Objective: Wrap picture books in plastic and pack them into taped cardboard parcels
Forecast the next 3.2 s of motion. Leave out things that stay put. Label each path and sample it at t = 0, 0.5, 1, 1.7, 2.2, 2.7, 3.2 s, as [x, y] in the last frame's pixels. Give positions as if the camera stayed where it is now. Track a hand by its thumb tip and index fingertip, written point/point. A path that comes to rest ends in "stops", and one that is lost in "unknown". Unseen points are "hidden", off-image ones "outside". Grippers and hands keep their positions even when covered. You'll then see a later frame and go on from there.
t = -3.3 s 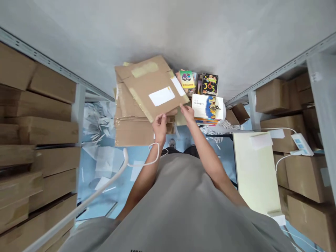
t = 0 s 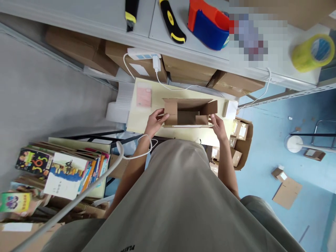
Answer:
brown cardboard box with white labels: [189, 113] [187, 114] [186, 118] [186, 117] [186, 116] [183, 109] [182, 115]
left hand: [170, 115]/[166, 109] [167, 115]/[163, 108] [171, 116]/[159, 100] [168, 113]/[163, 105] [164, 111]/[172, 110] [167, 102]/[165, 99] [168, 106]/[164, 104]
right hand: [212, 115]/[206, 119] [204, 114]/[208, 115] [209, 119]/[204, 114] [204, 114]/[207, 109] [208, 114]/[196, 116] [200, 105]/[197, 109] [198, 113]/[197, 115]

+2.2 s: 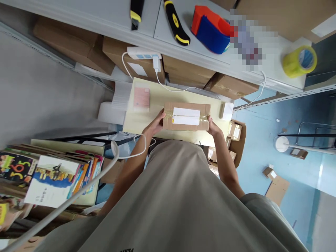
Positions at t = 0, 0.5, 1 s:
brown cardboard box with white labels: [186, 116] [183, 109] [181, 116]
left hand: [166, 111]/[172, 111] [167, 102]/[164, 100] [168, 106]/[163, 104]
right hand: [208, 114]/[196, 117] [199, 105]/[196, 110] [198, 113]/[196, 116]

